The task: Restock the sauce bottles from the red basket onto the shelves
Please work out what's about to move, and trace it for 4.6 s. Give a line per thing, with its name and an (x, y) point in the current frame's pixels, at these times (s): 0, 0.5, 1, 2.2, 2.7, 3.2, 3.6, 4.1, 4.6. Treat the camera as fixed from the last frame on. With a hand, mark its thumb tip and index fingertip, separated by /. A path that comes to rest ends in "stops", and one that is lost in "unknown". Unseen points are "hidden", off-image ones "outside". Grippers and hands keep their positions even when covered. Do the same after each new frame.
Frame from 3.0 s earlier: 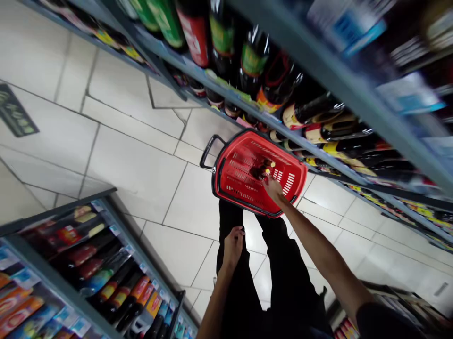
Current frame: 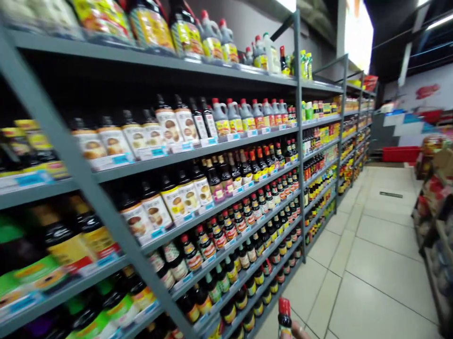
red-capped dark sauce bottle: hidden hidden (318, 201) (288, 149) (284, 153) (282, 154) (282, 155) (285, 152) (285, 152)

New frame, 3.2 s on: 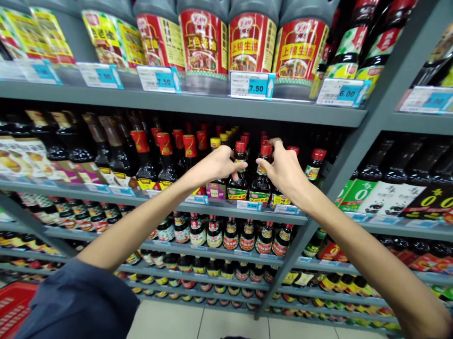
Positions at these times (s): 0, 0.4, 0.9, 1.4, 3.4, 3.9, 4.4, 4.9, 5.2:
left hand: (251, 165)/(240, 170) (248, 165)/(235, 176) (241, 207)/(245, 202) (241, 182)/(234, 167) outside unknown
right hand: (258, 160)/(265, 145) (258, 160)/(265, 143) (263, 208)/(262, 208) (262, 184)/(272, 172) unknown

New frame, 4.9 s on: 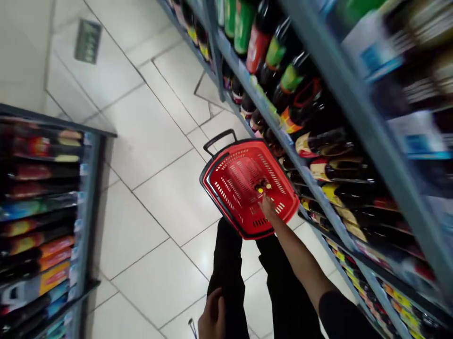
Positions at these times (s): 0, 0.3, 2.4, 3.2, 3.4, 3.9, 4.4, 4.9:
right hand: (261, 201)/(266, 191) (259, 188)/(259, 184) unknown

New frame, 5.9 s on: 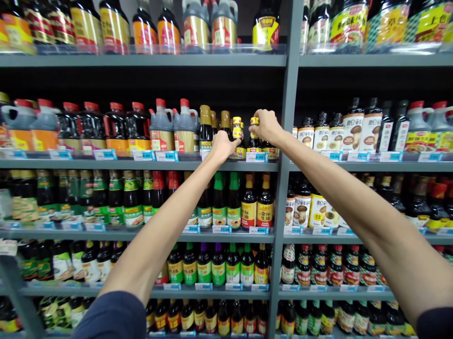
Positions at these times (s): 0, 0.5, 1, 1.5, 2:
left hand: (240, 141)/(234, 145) (250, 153)/(250, 155) (250, 153)/(249, 156) (241, 143)/(235, 150) (246, 149)/(238, 152)
right hand: (251, 129)/(254, 119) (265, 154)/(263, 155) (266, 153)/(265, 156) (250, 137)/(257, 143) (250, 144)/(254, 147)

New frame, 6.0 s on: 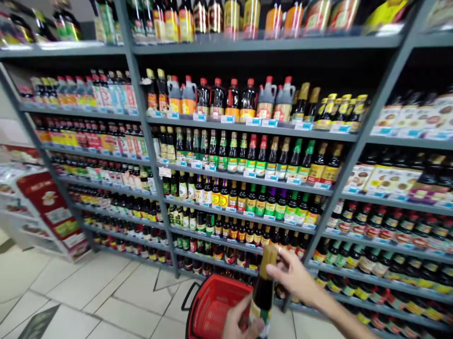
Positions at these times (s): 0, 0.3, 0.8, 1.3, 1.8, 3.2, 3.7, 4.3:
gold-capped dark sauce bottle with green label: (263, 294) (310, 258) outside outside (343, 93) (313, 107) (320, 107) (320, 107)
left hand: (261, 317)/(261, 291) (303, 285)/(302, 268) outside outside/(415, 191) (346, 89)/(341, 88) (310, 100)/(308, 103) (301, 122)/(300, 123) (306, 105)/(301, 108)
right hand: (264, 267)/(262, 259) (315, 221)/(302, 217) outside outside/(446, 171) (345, 76)/(346, 77) (315, 95)/(317, 89) (315, 121)/(315, 124) (317, 102)/(318, 102)

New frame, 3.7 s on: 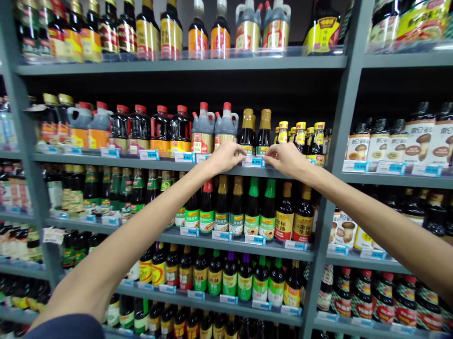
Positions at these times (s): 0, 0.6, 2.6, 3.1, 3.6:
left hand: (246, 156)/(247, 157) (247, 133)/(242, 138) unknown
right hand: (263, 155)/(264, 158) (262, 130)/(265, 130) unknown

